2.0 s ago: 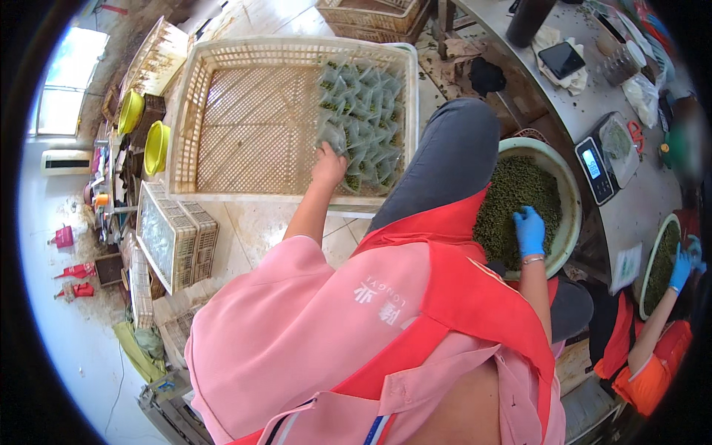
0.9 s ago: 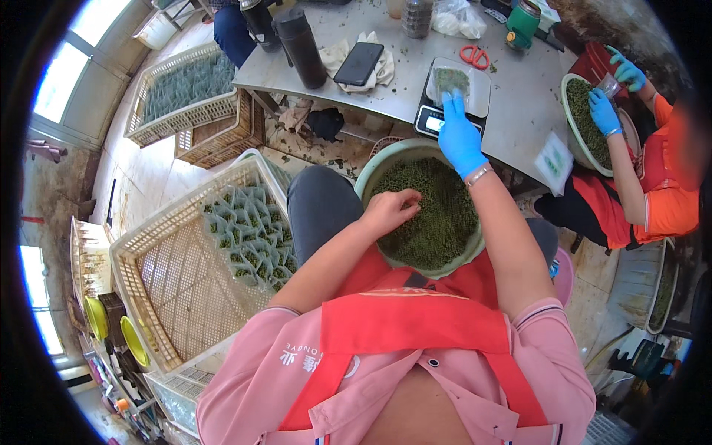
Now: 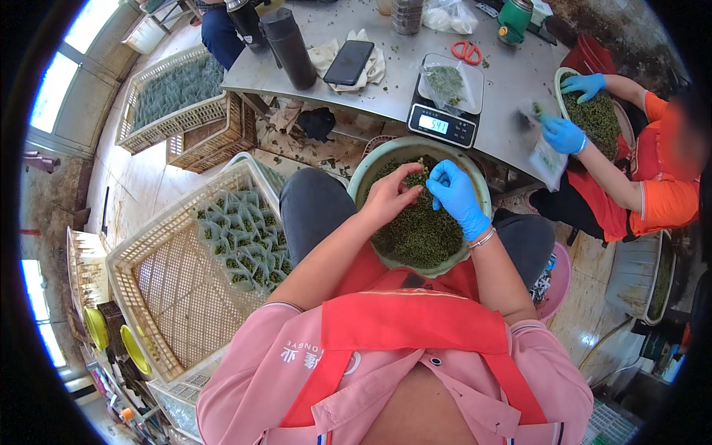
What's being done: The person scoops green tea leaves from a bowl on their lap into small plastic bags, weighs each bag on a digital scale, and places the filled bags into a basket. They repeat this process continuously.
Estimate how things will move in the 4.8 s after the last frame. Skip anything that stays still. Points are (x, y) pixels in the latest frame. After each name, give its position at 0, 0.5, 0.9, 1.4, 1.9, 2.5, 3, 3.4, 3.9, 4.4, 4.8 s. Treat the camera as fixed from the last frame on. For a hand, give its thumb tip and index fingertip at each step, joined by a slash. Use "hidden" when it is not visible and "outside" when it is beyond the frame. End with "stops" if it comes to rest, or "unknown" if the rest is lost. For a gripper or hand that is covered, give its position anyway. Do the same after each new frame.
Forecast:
green leaf sprig: hidden hidden hidden (453, 111) (423, 186) (423, 225) (422, 215) (421, 206) (443, 170) (418, 195) (449, 124)
left hand: (416, 192)/(414, 162) (422, 206)/(421, 195) (415, 198)/(417, 186) (416, 199)/(418, 187) (417, 194)/(418, 183) (406, 194)/(400, 190) (408, 192)/(406, 191) (416, 204)/(413, 198) (404, 188)/(401, 184) (414, 199)/(411, 194) (419, 213)/(420, 199)
right hand: (428, 184)/(432, 181) (444, 167)/(447, 162) (451, 117)/(451, 101) (453, 122)/(455, 115) (429, 189)/(427, 188) (430, 219)/(424, 217) (447, 160)/(437, 155) (425, 207)/(423, 209) (453, 172)/(448, 168) (424, 198)/(421, 197) (462, 139)/(453, 134)

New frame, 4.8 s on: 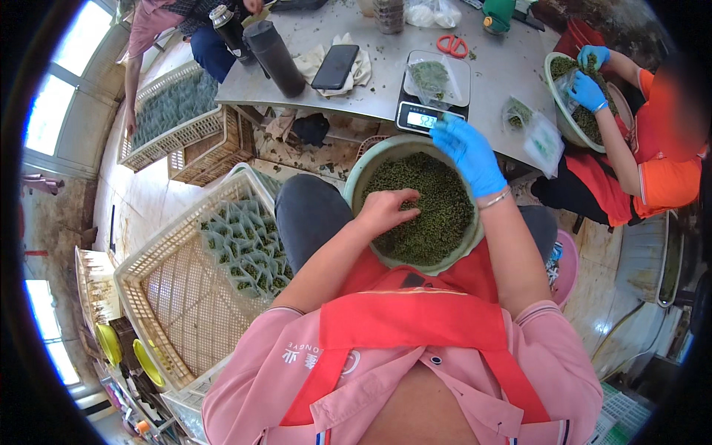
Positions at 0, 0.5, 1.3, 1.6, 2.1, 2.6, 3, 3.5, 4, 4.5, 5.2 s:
small plastic bag of green leaves: (428, 78) (428, 78) (382, 116) (388, 114) (374, 108) (211, 218) (249, 294) hidden hidden hidden hidden
small plastic bag of green leaves: (516, 113) (516, 113) (516, 113) (516, 113) (519, 115) (445, 87) (437, 85) stops
green leaf sprig: hidden hidden hidden hidden hidden hidden hidden hidden hidden (449, 110) (421, 179)
left hand: (416, 210)/(415, 196) (366, 121)/(361, 115) (386, 132)/(371, 109) (382, 139)/(378, 110) (380, 118)/(359, 110) (213, 225)/(206, 218) (258, 300)/(243, 302) (272, 266)/(252, 255) (343, 165)/(339, 152) (380, 162)/(379, 153) (418, 187)/(421, 176)
right hand: (452, 133)/(443, 129) (447, 130)/(448, 113) (390, 132)/(383, 122) (390, 136)/(381, 126) (524, 119)/(525, 104) (457, 93)/(455, 75) (414, 216)/(414, 203) (418, 212)/(418, 211) (439, 153)/(442, 129) (445, 134)/(446, 120) (422, 180)/(418, 174)

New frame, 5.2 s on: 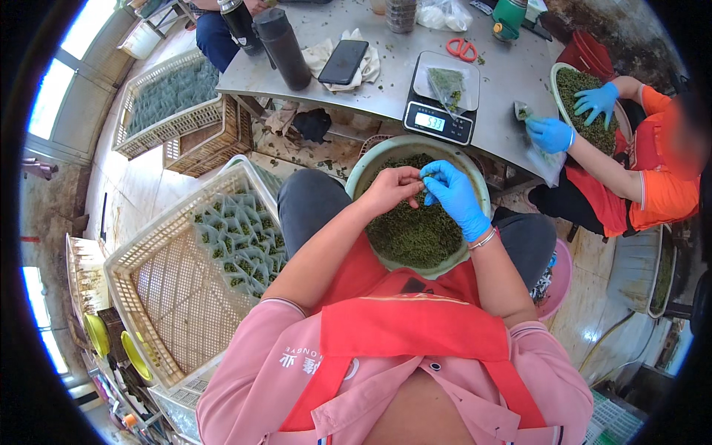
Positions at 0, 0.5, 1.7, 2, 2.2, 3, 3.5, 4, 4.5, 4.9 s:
green leaf sprig: (425, 181) (438, 167) (419, 200) (451, 118) hidden hidden hidden hidden hidden hidden
green leaf sprig: hidden hidden hidden hidden hidden hidden (422, 200) (424, 200) (432, 205) (446, 147)
left hand: (421, 189)/(425, 178) (415, 188)/(413, 188) (409, 195)/(407, 189) (419, 199)/(419, 190) (417, 190)/(415, 181) (400, 162)/(397, 156) (420, 197)/(419, 190) (427, 201)/(427, 195) (409, 177)/(407, 175) (411, 176)/(409, 172)
right hand: (426, 182)/(423, 176) (446, 165)/(442, 159) (422, 201)/(422, 204) (463, 138)/(455, 130) (457, 150)/(450, 143) (425, 202)/(427, 198) (429, 191)/(429, 189) (431, 196)/(430, 193) (439, 200)/(436, 197) (455, 148)/(451, 138)

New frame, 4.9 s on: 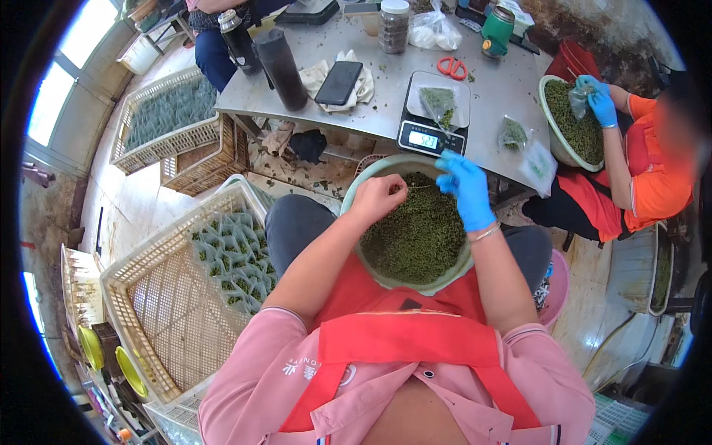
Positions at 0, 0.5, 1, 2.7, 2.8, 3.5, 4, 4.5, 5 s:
small plastic bag of green leaves: (438, 105) (438, 105) (438, 105) (439, 101) (438, 97) (393, 127) (380, 124) (331, 139) (213, 313)
small plastic bag of green leaves: (513, 133) (513, 133) (513, 133) (513, 133) (513, 133) (513, 133) (506, 128) (455, 98) (440, 104)
green leaf sprig: (439, 162) (418, 205) (436, 202) hidden hidden hidden hidden hidden hidden
left hand: (406, 192)/(404, 189) (413, 201)/(409, 198) (429, 222)/(427, 217) (368, 125)/(363, 118) (387, 140)/(381, 129) (389, 152)/(379, 125) (396, 139)/(369, 122) (322, 144)/(315, 135) (222, 318)/(217, 323)
right hand: (448, 163)/(444, 154) (422, 207)/(419, 208) (438, 192)/(434, 195) (443, 137)/(444, 121) (439, 120)/(439, 112) (397, 147)/(390, 139) (498, 145)/(499, 125) (475, 103)/(471, 86) (417, 212)/(416, 197)

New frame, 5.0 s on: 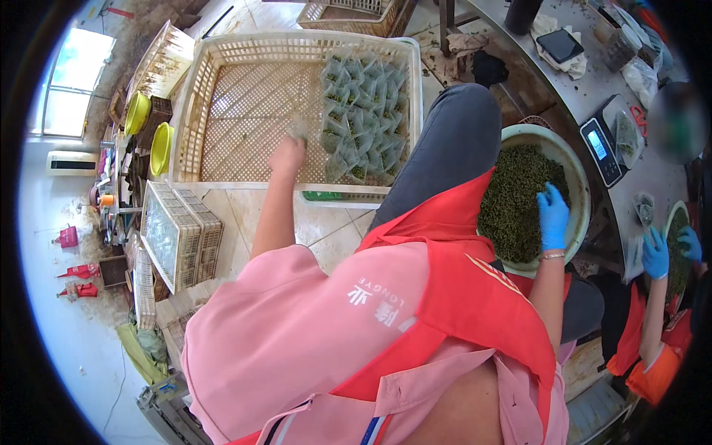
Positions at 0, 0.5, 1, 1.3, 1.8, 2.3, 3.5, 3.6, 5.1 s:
green leaf sprig: hidden hidden hidden hidden hidden hidden (564, 181) (561, 181) (600, 184)
left hand: (302, 140)/(291, 142) (364, 134)/(349, 119) (548, 194)/(559, 183) (554, 142)/(556, 132) (561, 159)/(562, 152) (561, 164)/(563, 158) (557, 182)/(556, 179) (555, 183)/(554, 181) (565, 175)/(565, 173)
right hand: (541, 195)/(548, 184) (530, 205)/(531, 206) (571, 196)/(574, 190) (607, 159)/(618, 143) (607, 163)/(620, 147) (610, 163)/(612, 162) (564, 186)/(564, 185) (563, 185)/(563, 186) (601, 194)/(599, 191)

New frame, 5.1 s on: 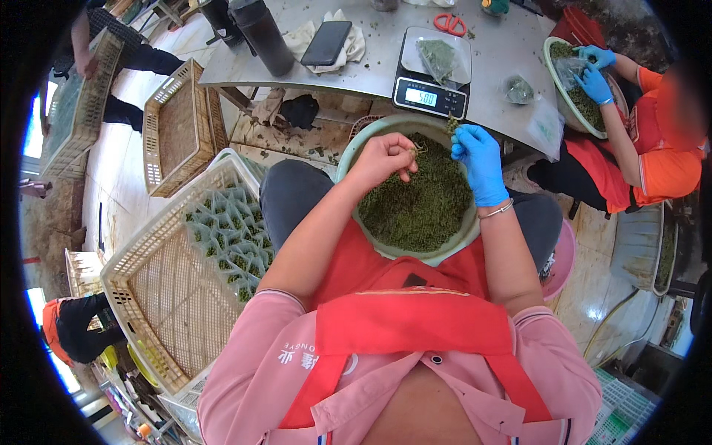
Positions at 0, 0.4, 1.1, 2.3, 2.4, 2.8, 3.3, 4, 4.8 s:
small plastic bag of green leaves: (437, 59) (437, 59) (437, 59) (387, 75) (389, 83) (390, 85) (372, 81) (365, 84) (195, 296)
small plastic bag of green leaves: (517, 90) (517, 90) (517, 90) (517, 90) (517, 90) (517, 90) (513, 87) (521, 82) (446, 54)
green leaf sprig: (453, 123) (449, 77) hidden hidden hidden hidden hidden hidden hidden
left hand: (412, 155)/(412, 153) (417, 156)/(416, 154) (425, 160)/(423, 162) (378, 94)/(365, 76) (376, 102)/(368, 87) (376, 110)/(379, 81) (381, 95)/(354, 81) (378, 92)/(352, 84) (198, 288)/(193, 288)
right hand: (460, 131)/(458, 129) (451, 84)/(452, 66) (434, 156)/(432, 151) (404, 90)/(401, 87) (389, 102)/(386, 99) (387, 111)/(381, 101) (508, 93)/(509, 81) (533, 82)/(533, 74) (434, 139)/(429, 124)

